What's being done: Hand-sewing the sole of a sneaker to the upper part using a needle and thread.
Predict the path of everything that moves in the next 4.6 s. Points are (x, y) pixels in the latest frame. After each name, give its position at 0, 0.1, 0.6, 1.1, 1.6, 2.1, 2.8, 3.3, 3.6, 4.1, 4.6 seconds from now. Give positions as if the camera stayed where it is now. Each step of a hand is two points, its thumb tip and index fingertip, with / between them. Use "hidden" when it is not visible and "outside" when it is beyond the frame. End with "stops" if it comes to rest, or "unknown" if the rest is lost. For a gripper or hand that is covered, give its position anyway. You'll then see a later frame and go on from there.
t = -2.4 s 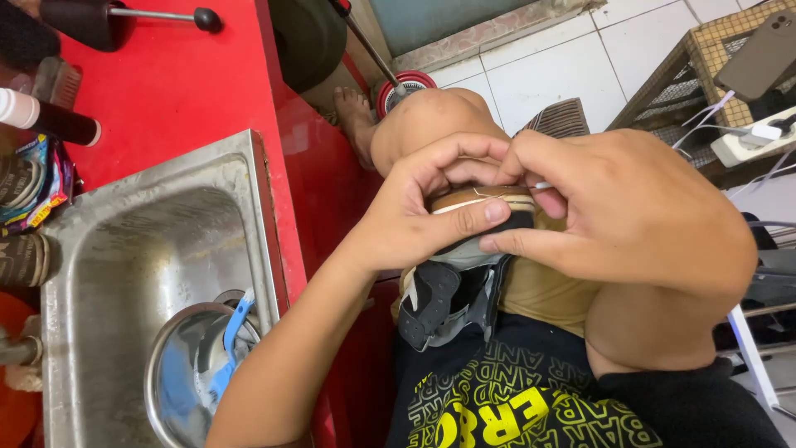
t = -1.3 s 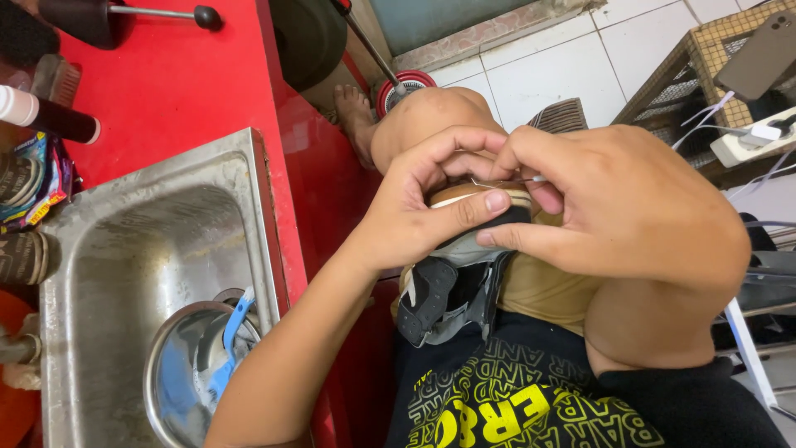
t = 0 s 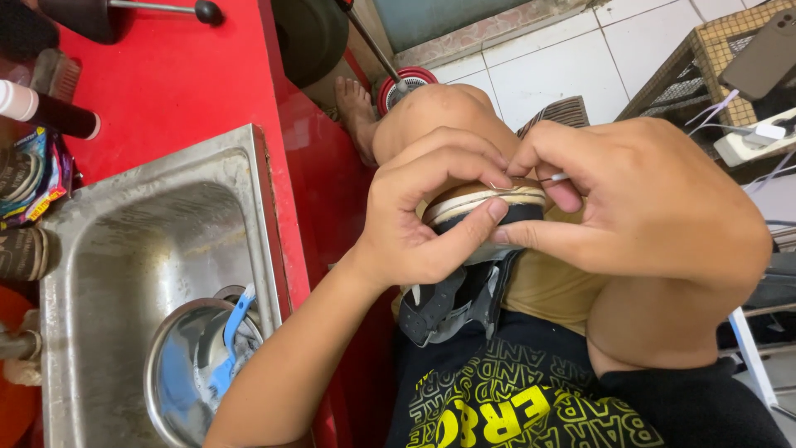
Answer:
black and grey sneaker: (468, 264) (468, 264) (470, 258) (492, 230) (491, 215) (504, 176) (502, 129) (496, 95) (495, 73) (522, 99) (530, 108)
thin metal needle pick: (562, 177) (563, 177) (555, 172) (634, 151) (611, 117) hidden hidden hidden hidden hidden outside
left hand: (501, 199)/(503, 186) (503, 200)/(505, 188) (497, 182)/(497, 180) (533, 224)/(519, 139) (500, 172)/(496, 134) (445, 121)/(460, 112) (341, 182)/(419, 54) (426, 129)/(381, 50) (386, 97)/(388, 66) (448, 143)/(398, 61) (474, 192)/(418, 62)
right hand: (503, 232)/(536, 189) (505, 231)/(534, 191) (505, 219)/(525, 180) (530, 205)/(571, 156) (520, 177)/(526, 106) (549, 67)/(563, 47) (576, 25)/(574, 2) outside/(641, 42) outside/(641, 21) outside/(664, 2) outside

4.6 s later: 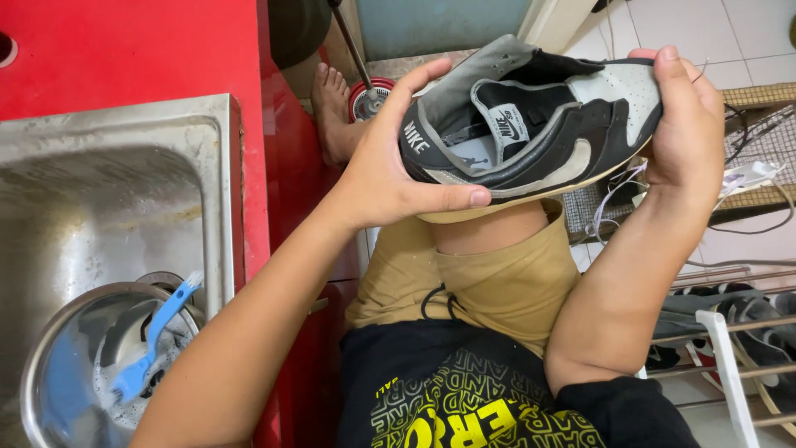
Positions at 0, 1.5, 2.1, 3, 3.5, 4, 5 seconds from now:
black and grey sneaker: (529, 131) (639, 176) (760, 224) (584, 117) outside outside outside
left hand: (482, 196)/(449, 63) (516, 209)/(516, 114) (645, 377)/(609, 153) (504, 127)/(516, 134) unknown
right hand: (667, 48)/(636, 59) outside outside (702, 46)/(725, 26) outside outside outside

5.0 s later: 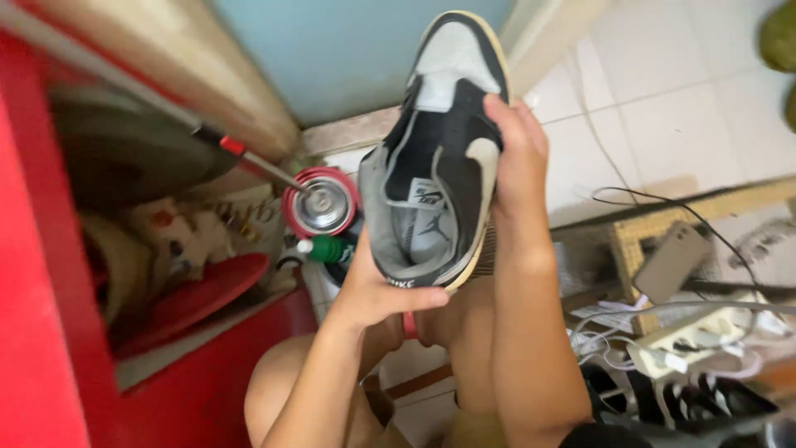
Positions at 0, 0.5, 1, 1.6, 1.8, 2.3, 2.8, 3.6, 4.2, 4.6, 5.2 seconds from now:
black and grey sneaker: (438, 156) (329, 214) (225, 227) (181, 243) (183, 249) (202, 259) (201, 257) (236, 241) (250, 275) (250, 280) (212, 284)
thin metal needle pick: hidden (402, 140) (335, 200) (235, 288) (239, 290) (256, 281) (266, 280) hidden hidden (290, 231) (276, 265)
left hand: (442, 298)/(410, 199) (308, 342)/(322, 265) (243, 321)/(236, 258) (207, 319)/(210, 271) (191, 316)/(203, 273) (208, 289)/(227, 267) (219, 291)/(226, 265) (166, 319)/(208, 239) (255, 296)/(268, 266) (208, 293)/(235, 246) (158, 317)/(188, 253)
right hand: (489, 102)/(487, 105) (357, 145)/(363, 129) (301, 241)/(300, 239) (217, 296)/(234, 286) (218, 301)/(233, 291) (235, 293)/(237, 305) (252, 292)/(240, 305) (311, 247)/(294, 206) (333, 189)/(322, 188) (279, 238)/(281, 242) (257, 277)/(259, 282)

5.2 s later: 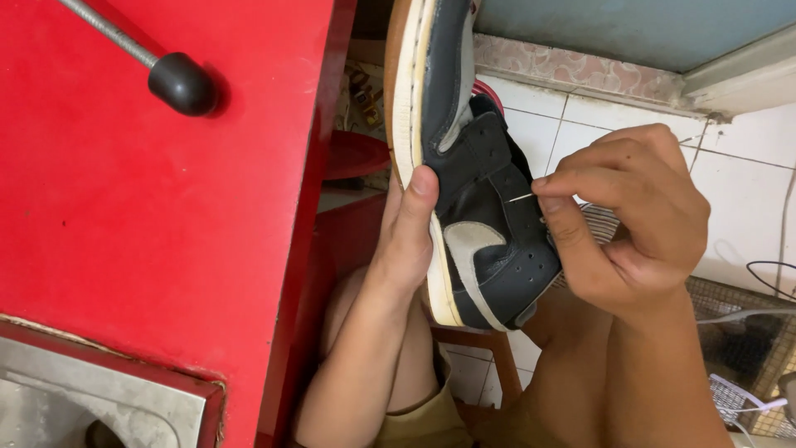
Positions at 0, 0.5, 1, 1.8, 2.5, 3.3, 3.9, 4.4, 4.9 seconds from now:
black and grey sneaker: (463, 162) (467, 151) (469, 151) (457, 160) (455, 159) (450, 153) stops
thin metal needle pick: (591, 182) (578, 180) (556, 186) (536, 215) (526, 226) (532, 244) stops
left hand: (419, 172)/(427, 109) (441, 161)/(418, 122) (449, 159)/(414, 126) (411, 136)/(411, 125) (405, 130)/(424, 127) (399, 131)/(415, 128) (396, 129)/(407, 126) (396, 130)/(404, 126) (395, 131)/(399, 127)
right hand: (545, 183)/(547, 191) (526, 189)/(514, 203) (511, 195)/(492, 211) (508, 224)/(475, 249) (513, 236)/(474, 256) (497, 243)/(467, 256) (497, 246)/(469, 250) (504, 242)/(472, 256) (510, 243)/(472, 260)

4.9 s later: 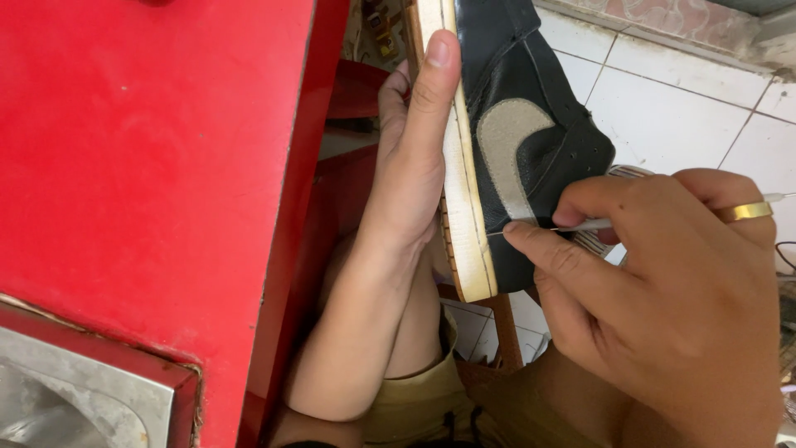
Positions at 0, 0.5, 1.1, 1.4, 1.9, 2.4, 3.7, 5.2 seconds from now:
black and grey sneaker: (499, 87) (497, 88) (496, 91) (479, 74) (481, 76) (481, 76) (489, 84) (483, 80)
left hand: (437, 49)/(428, 51) (435, 49)/(429, 52) (433, 51)/(427, 53) (399, 34)/outside (403, 31)/(481, 8) (406, 33)/(481, 13) (415, 44)/(432, 50) (411, 40)/(433, 35)
right hand: (568, 223)/(514, 241) (577, 225)/(512, 241) (581, 232)/(511, 251) (582, 227)/(504, 246) (569, 213)/(503, 235) (562, 208)/(505, 231) (587, 230)/(508, 243) (573, 218)/(505, 233)

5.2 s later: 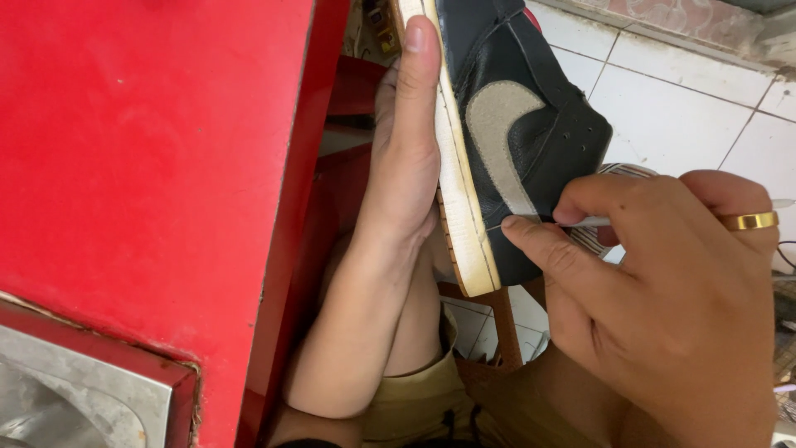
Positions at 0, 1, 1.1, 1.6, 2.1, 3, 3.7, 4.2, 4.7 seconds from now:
black and grey sneaker: (489, 75) (502, 82) (503, 84) (488, 74) stops
thin metal needle pick: (602, 220) (601, 230) (601, 230) (567, 258) (607, 219) (599, 223) (609, 220) (602, 220) (599, 225)
left hand: (417, 33)/(437, 29) (435, 40)/(442, 48) (435, 41)/(442, 49) (420, 34)/(449, 33) (421, 33)/(446, 27) (426, 37)/(438, 43) (418, 29)/(474, 9) (418, 28)/(466, 8) (419, 35)/(439, 31)
right hand: (579, 216)/(510, 231) (602, 234)/(519, 245) (603, 234)/(519, 248) (560, 263)/(503, 275) (589, 220)/(511, 232) (585, 225)/(510, 240) (589, 229)/(516, 229) (577, 217)/(509, 231) (589, 228)/(510, 244)

